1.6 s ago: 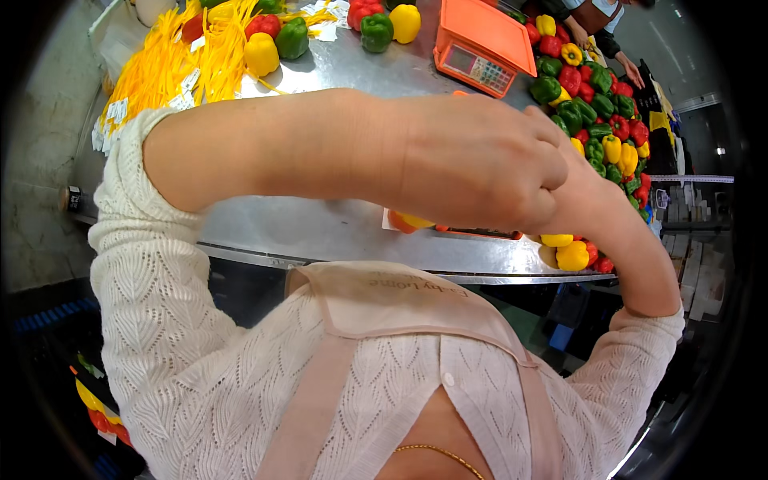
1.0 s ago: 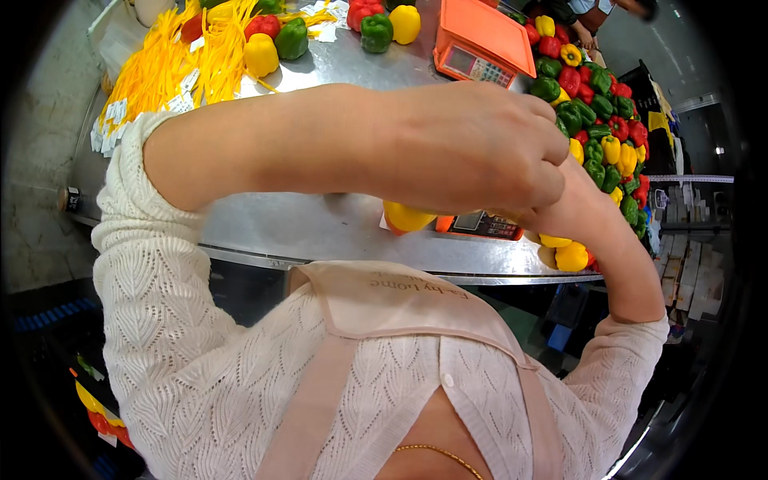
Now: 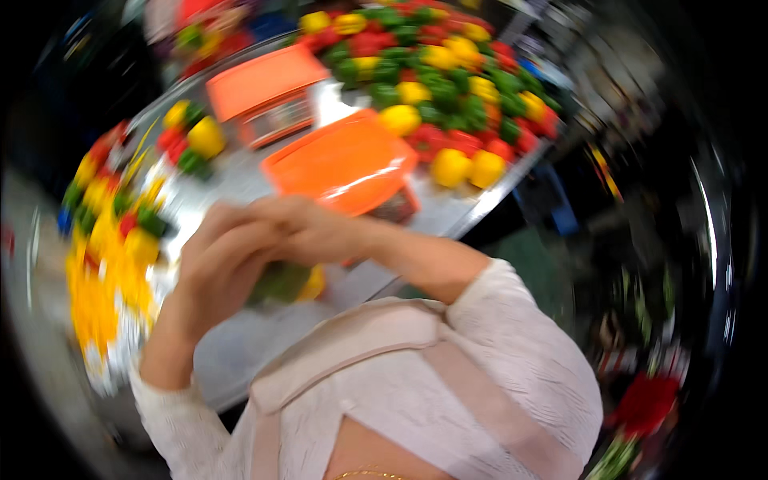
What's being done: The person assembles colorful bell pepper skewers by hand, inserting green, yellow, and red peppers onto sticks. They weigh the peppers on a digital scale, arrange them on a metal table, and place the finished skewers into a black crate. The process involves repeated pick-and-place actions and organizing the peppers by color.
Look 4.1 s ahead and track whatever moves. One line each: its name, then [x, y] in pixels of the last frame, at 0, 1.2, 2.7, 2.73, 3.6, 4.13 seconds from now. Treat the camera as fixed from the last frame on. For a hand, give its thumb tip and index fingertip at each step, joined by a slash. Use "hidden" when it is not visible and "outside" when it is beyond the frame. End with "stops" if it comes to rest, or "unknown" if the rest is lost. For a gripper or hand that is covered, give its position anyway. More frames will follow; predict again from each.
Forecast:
mesh bag of three bell peppers: [288, 283] [312, 256] [354, 284] [356, 282] [386, 275] [359, 273]
left hand: [268, 250]/[275, 239] [316, 295]/[302, 229] [330, 280]/[317, 261] [341, 281]/[323, 258] [386, 247]/[361, 197] [336, 233]/[332, 221]
right hand: [260, 261]/[247, 245] [319, 180]/[309, 172] [425, 224]/[422, 227] [424, 224]/[422, 227] [385, 201]/[377, 217] [350, 222]/[331, 188]

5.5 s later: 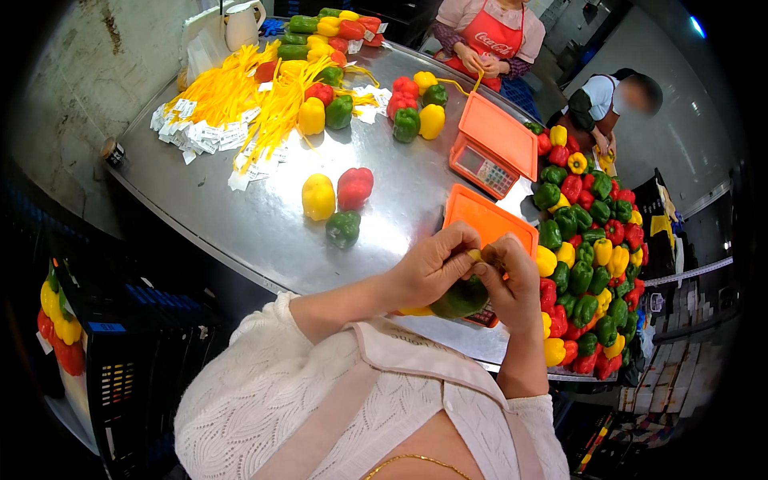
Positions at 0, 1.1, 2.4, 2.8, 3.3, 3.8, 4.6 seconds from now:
left hand: [473, 257]/[475, 250] [473, 282]/[479, 260] [463, 254]/[469, 246] [468, 256]/[471, 244] [470, 256]/[471, 247] [460, 263]/[463, 252] [466, 254]/[468, 251]
right hand: [469, 271]/[483, 255] [478, 285]/[476, 265] [481, 261]/[485, 254] [477, 262]/[481, 254] [481, 273]/[490, 254] [484, 266]/[490, 247] [482, 249]/[484, 226]

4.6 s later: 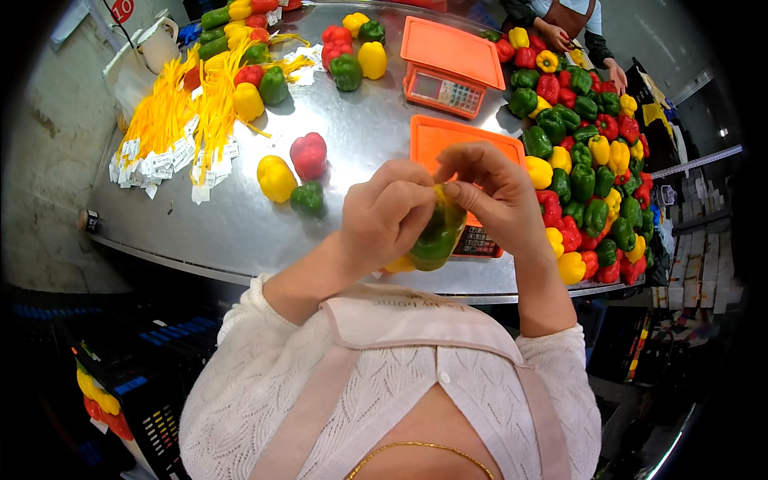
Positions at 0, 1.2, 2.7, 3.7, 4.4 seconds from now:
mesh bag of three bell peppers: [430, 241] [426, 237] [421, 241] [425, 232] [414, 237]
left hand: [429, 198]/[426, 196] [425, 192]/[421, 189] [420, 187]/[419, 184] [423, 183]/[421, 165] [447, 179]/[458, 170]
right hand: [446, 187]/[440, 159] [453, 186]/[436, 171] [434, 201]/[432, 168] [469, 178]/[460, 167] [438, 194]/[433, 171]

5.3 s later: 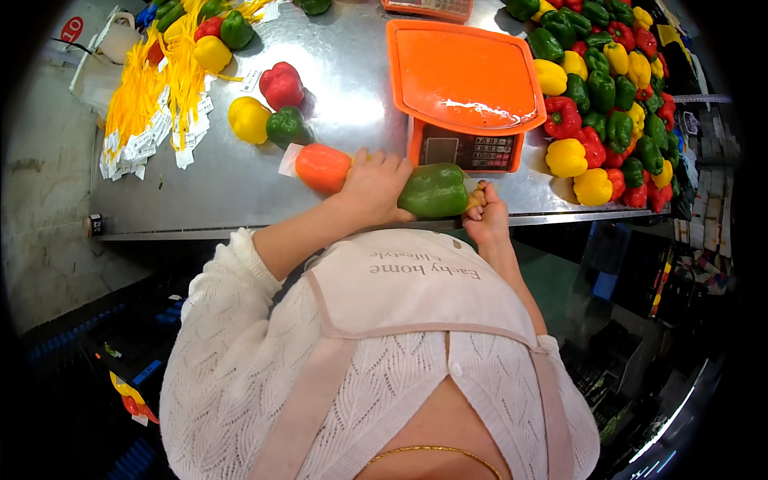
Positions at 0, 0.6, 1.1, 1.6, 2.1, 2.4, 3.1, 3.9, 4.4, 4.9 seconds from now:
mesh bag of three bell peppers: [384, 182] [388, 193] [382, 189] [383, 188] [406, 190] [456, 186] [394, 166] [388, 176] [389, 169] [381, 185]
left hand: [406, 216]/[403, 167] [407, 218]/[401, 173] [404, 214]/[406, 169] [405, 211]/[400, 170] [413, 222]/[410, 169] [475, 176]/[490, 131] [399, 123]/[400, 102] [393, 105]/[396, 85] [413, 122]/[415, 110] [408, 124]/[420, 96]
right hand: [491, 181]/[482, 186] [494, 183]/[486, 193] [494, 185]/[487, 195] [488, 186]/[480, 198] [514, 168]/[508, 191] [519, 123]/[499, 157] [449, 94]/[441, 89] [405, 102]/[412, 90] [443, 58]/[446, 69] [434, 119]/[415, 109]

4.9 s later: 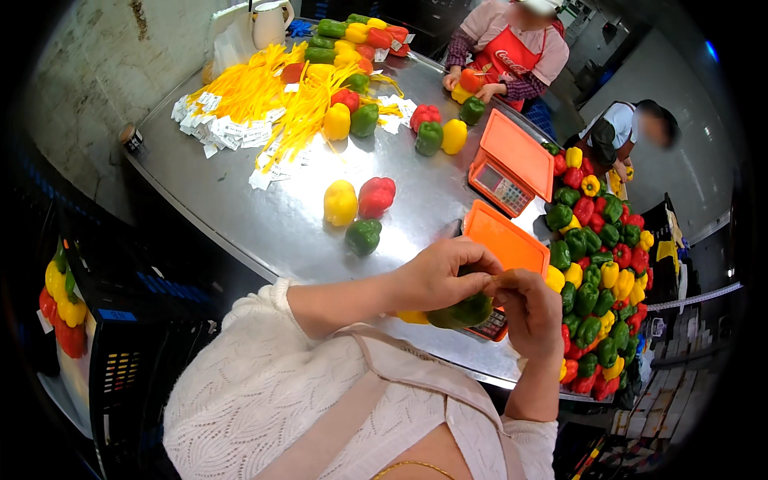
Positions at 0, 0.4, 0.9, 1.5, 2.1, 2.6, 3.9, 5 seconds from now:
mesh bag of three bell peppers: [454, 312] [452, 314] [450, 300] [450, 296] [448, 293] [448, 290] [463, 288] [453, 291]
left hand: [486, 286]/[498, 274] [481, 294]/[480, 288] [478, 276]/[478, 268] [476, 275]/[475, 262] [468, 273]/[473, 264] [468, 266]/[472, 259] [473, 256]/[485, 255] [470, 273]/[467, 273]
right hand: [502, 290]/[502, 282] [500, 272]/[496, 261] [491, 273]/[493, 267] [486, 289]/[500, 266] [482, 278]/[497, 261] [482, 272]/[498, 248] [500, 259]/[503, 249] [492, 275]/[493, 266]

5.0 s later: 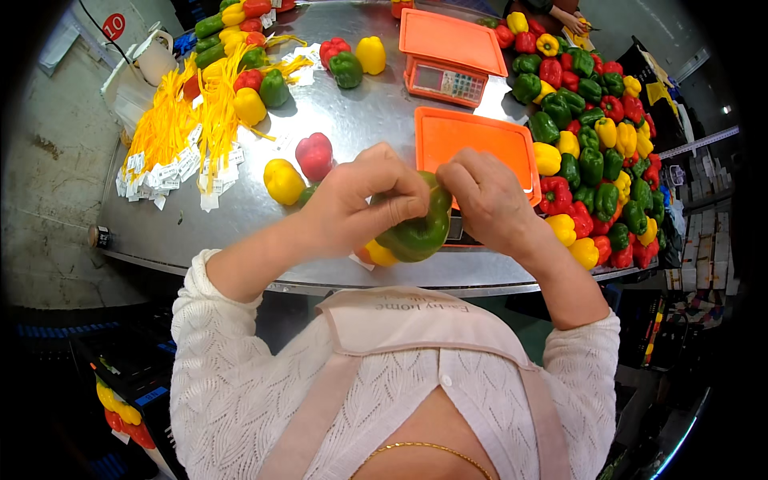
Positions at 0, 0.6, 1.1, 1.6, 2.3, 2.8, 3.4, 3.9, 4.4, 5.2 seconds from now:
mesh bag of three bell peppers: [408, 233] [408, 236] [414, 230] [405, 227] [395, 229] [397, 235] [396, 228] [407, 212] [409, 259] [397, 258]
left hand: [413, 207]/[409, 210] [412, 211]/[411, 206] [420, 200]/[426, 186] [415, 191]/[419, 178] [398, 199]/[392, 186] [392, 191]/[391, 191] [386, 197]/[390, 193] [391, 263]/[391, 184] [387, 279]/[404, 232] [374, 274]/[395, 226]
right hand: [454, 191]/[448, 182] [466, 203]/[463, 193] [453, 186]/[446, 166] [444, 190]/[443, 182] [423, 191]/[425, 155] [416, 188]/[414, 158] [434, 179]/[427, 163] [461, 179]/[454, 164] [484, 268]/[480, 260] [447, 292]/[446, 244]

